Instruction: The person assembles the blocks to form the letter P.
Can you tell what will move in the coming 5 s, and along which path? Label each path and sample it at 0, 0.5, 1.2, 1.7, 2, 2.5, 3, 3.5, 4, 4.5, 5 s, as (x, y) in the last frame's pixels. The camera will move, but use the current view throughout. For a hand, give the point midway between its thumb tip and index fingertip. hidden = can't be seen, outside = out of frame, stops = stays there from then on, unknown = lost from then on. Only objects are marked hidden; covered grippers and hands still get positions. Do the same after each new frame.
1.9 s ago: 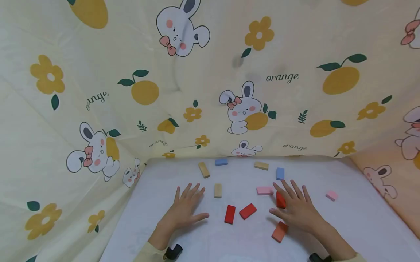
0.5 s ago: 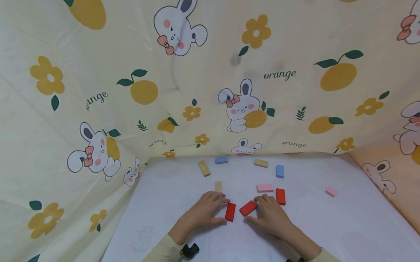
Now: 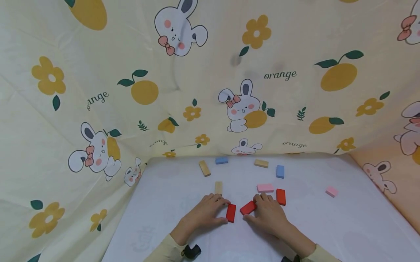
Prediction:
red rectangular block: (231, 213) (231, 214) (232, 228) (233, 236) stops
red rectangular block: (248, 208) (250, 206) (247, 206) (240, 211) (238, 213) (235, 216) stops
left hand: (233, 212) (233, 213) (234, 228) (235, 236) (235, 237) (235, 237) (235, 238) (236, 236) (236, 236) (235, 230) (238, 226)
right hand: (252, 211) (255, 210) (254, 209) (247, 212) (244, 214) (242, 217) (241, 217) (240, 218) (241, 218) (240, 207) (233, 192)

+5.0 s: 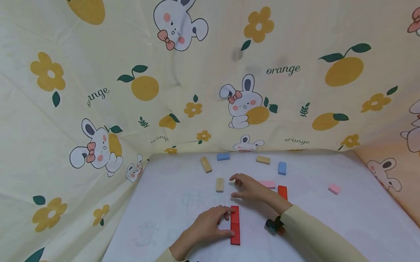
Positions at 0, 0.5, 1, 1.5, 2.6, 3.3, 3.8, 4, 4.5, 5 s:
tan wooden block: (220, 185) (220, 185) (220, 185) (222, 185) (235, 196) stops
right hand: (234, 189) (229, 186) (226, 186) (229, 185) (242, 195) (241, 198) (241, 199) (240, 198) (241, 199) (243, 195)

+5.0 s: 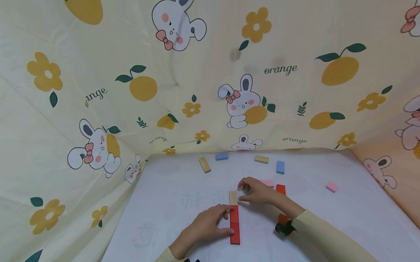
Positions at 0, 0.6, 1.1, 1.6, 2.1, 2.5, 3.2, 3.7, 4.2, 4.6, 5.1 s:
pink rectangular block: (267, 183) (267, 183) (265, 184) (261, 184) (259, 185) (254, 185) (238, 184) (234, 184) stops
right hand: (242, 194) (264, 188) (272, 188) (266, 187) (263, 187) (260, 187) (244, 184) (239, 184) stops

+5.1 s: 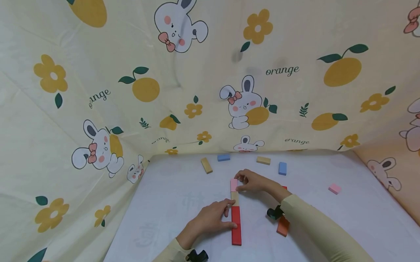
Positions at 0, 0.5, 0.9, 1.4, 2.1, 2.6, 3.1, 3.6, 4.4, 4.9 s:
tan wooden block: (207, 165) (207, 165) (207, 165) (207, 165) (207, 165) (207, 165) (207, 166) (210, 167) (215, 163) (222, 164)
left hand: (240, 214) (240, 213) (231, 204) (216, 183) (209, 168) (209, 166) (209, 166) (212, 167) (217, 164) (225, 165)
right hand: (240, 185) (239, 184) (243, 192) (242, 204) stops

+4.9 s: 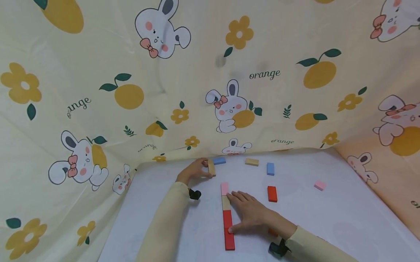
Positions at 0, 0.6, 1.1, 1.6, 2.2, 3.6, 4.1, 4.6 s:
tan wooden block: (211, 167) (220, 171) (223, 173) stops
left hand: (214, 168) (222, 171) (226, 173) (226, 174) (226, 174) (227, 196) (229, 206) (230, 208)

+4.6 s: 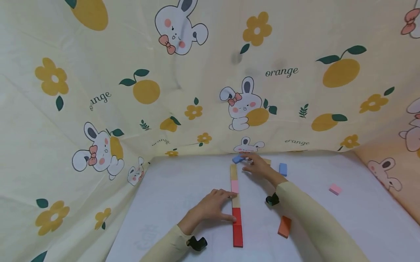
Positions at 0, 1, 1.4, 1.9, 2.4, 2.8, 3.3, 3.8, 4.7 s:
blue rectangular block: (238, 159) (239, 159) (239, 159) (241, 160) (248, 162) (247, 167) stops
right hand: (245, 162) (242, 160) (244, 160) (248, 161) (255, 161) (254, 165) (251, 165) stops

